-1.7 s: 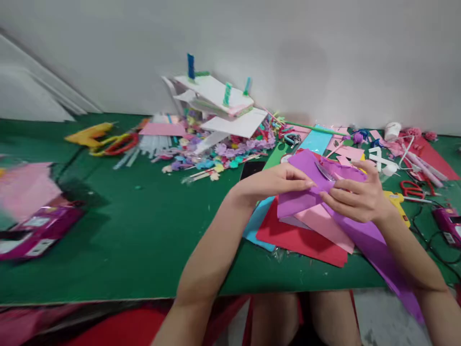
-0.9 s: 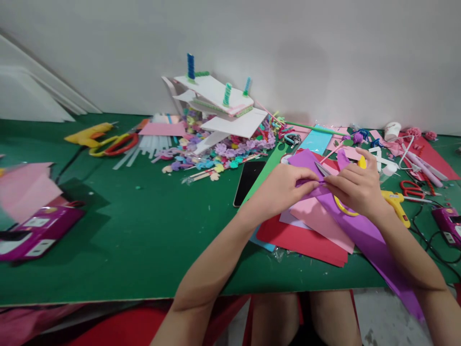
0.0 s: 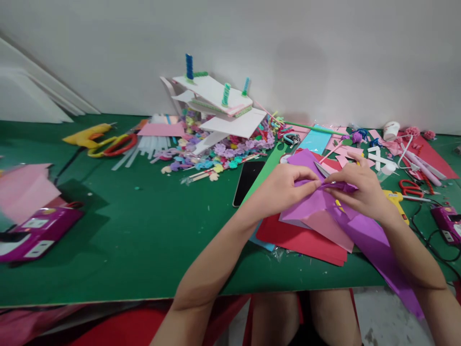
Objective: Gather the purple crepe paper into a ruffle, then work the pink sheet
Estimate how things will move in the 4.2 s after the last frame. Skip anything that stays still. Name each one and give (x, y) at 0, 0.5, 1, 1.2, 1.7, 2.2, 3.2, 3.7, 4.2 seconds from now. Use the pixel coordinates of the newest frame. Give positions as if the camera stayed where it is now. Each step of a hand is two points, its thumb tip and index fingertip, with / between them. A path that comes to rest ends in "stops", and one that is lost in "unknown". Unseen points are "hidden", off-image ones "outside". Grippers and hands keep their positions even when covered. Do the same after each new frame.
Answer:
purple crepe paper strip: (328, 200) (323, 201) (323, 201) (324, 199) (339, 203) (338, 209) (338, 214) (341, 211) (340, 209)
left hand: (320, 182)/(320, 190) (323, 186)/(315, 197) (319, 187)/(317, 196) (321, 182)/(323, 191) (324, 181)/(330, 186) (317, 186)/(321, 190) (319, 178)/(319, 183) (321, 176)/(320, 180) (323, 184)/(326, 170)
right hand: (327, 188)/(323, 186) (329, 183)/(324, 190) (327, 184)/(323, 191) (327, 180)/(326, 184) (331, 177)/(327, 183) (324, 176)/(318, 185) (325, 181)/(324, 185) (323, 176)/(322, 182) (326, 177)/(323, 179)

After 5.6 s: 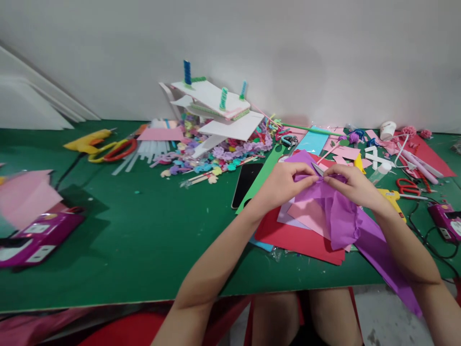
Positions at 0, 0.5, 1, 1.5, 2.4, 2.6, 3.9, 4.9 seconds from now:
purple crepe paper strip: (337, 207) (337, 209) (337, 207) (336, 211) (336, 213) (335, 211) (345, 219) (349, 214)
left hand: (318, 178)/(319, 180) (316, 182)/(320, 182) (316, 180)/(320, 177) (308, 163)/(316, 170) (315, 182)/(317, 184) (315, 179)/(317, 182) (318, 186)/(322, 187) (323, 181)/(321, 186)

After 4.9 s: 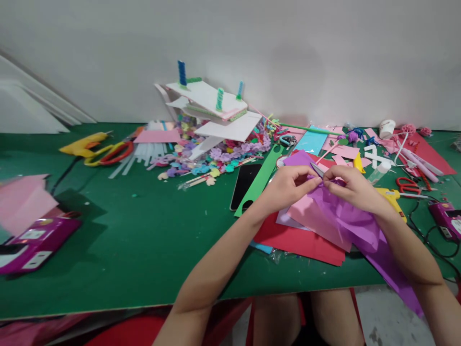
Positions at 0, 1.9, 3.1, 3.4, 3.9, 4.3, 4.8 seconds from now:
left hand: (322, 182)/(320, 187) (323, 198)/(327, 198) (316, 188)/(321, 187) (319, 187)/(318, 186) (321, 184)/(318, 189) (319, 176)/(318, 181) (316, 176)/(317, 186)

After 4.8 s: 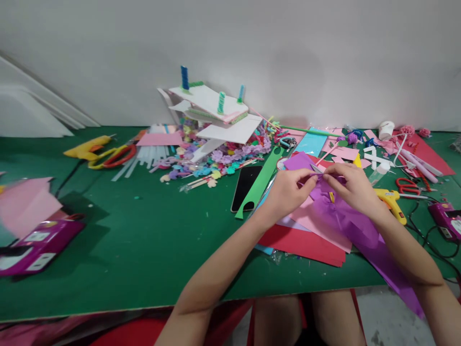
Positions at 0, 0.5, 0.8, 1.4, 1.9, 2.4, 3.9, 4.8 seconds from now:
purple crepe paper strip: (342, 213) (333, 209) (332, 211) (332, 211) (332, 211) (333, 212) (347, 213) (342, 215)
left hand: (316, 177)/(317, 187) (314, 176)/(311, 190) (312, 177)/(318, 190) (311, 172)/(316, 185) (316, 178)/(316, 189) (315, 180)/(315, 189) (321, 194)/(315, 196) (318, 180)/(319, 190)
right hand: (323, 176)/(320, 181) (326, 176)/(319, 177) (324, 180)/(316, 186) (326, 181)/(318, 190) (324, 183)/(314, 188) (322, 181)/(320, 187) (315, 186)/(322, 196) (325, 188)/(324, 193)

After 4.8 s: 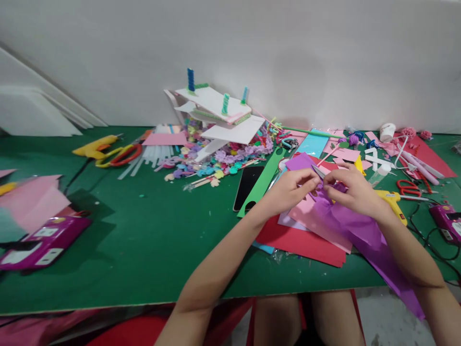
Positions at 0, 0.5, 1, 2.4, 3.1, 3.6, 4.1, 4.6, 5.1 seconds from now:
purple crepe paper strip: (342, 215) (346, 218) (345, 220) (204, 220) (347, 231) (351, 241) (352, 231) (373, 240) (371, 236)
left hand: (319, 180)/(319, 191) (319, 190)/(318, 189) (304, 191)/(303, 196) (56, 153)/(65, 173) (270, 218)/(273, 215) (276, 237)/(277, 239) (289, 248)/(292, 246) (296, 250)/(292, 254) (305, 248)/(301, 237)
right hand: (326, 189)/(325, 193) (323, 189)/(320, 194) (338, 210)/(326, 185) (347, 219)/(333, 205) (413, 208)/(408, 205) (420, 208)/(412, 206) (412, 227)/(398, 210) (322, 256)/(316, 238) (317, 245)/(310, 240)

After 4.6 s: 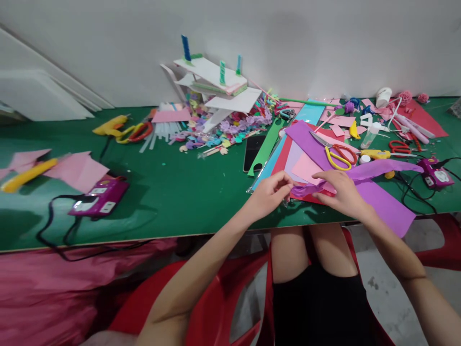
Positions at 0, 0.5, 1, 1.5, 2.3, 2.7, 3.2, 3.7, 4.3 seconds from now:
purple crepe paper strip: (354, 175) (352, 175) (353, 175) (354, 174) (357, 172) (355, 173) (350, 172) (332, 170) (334, 162)
pink paper sheet: (308, 170) (308, 170) (308, 170) (308, 170) (308, 170) (308, 170) (308, 170) (317, 179) (324, 173)
left hand: (293, 186)/(290, 190) (300, 185)/(297, 182) (301, 188)/(303, 186) (301, 188)/(306, 186) (304, 186)/(305, 184) (301, 190)/(298, 189) (296, 177)/(294, 171) (283, 159)/(280, 146) (308, 179)/(310, 166)
right hand: (315, 193)/(310, 181) (311, 186)/(305, 184) (308, 188)/(301, 186) (310, 186)/(306, 188) (312, 183)/(310, 186) (312, 186)/(312, 190) (319, 174)/(313, 166) (348, 196)/(339, 187) (357, 181)/(349, 181)

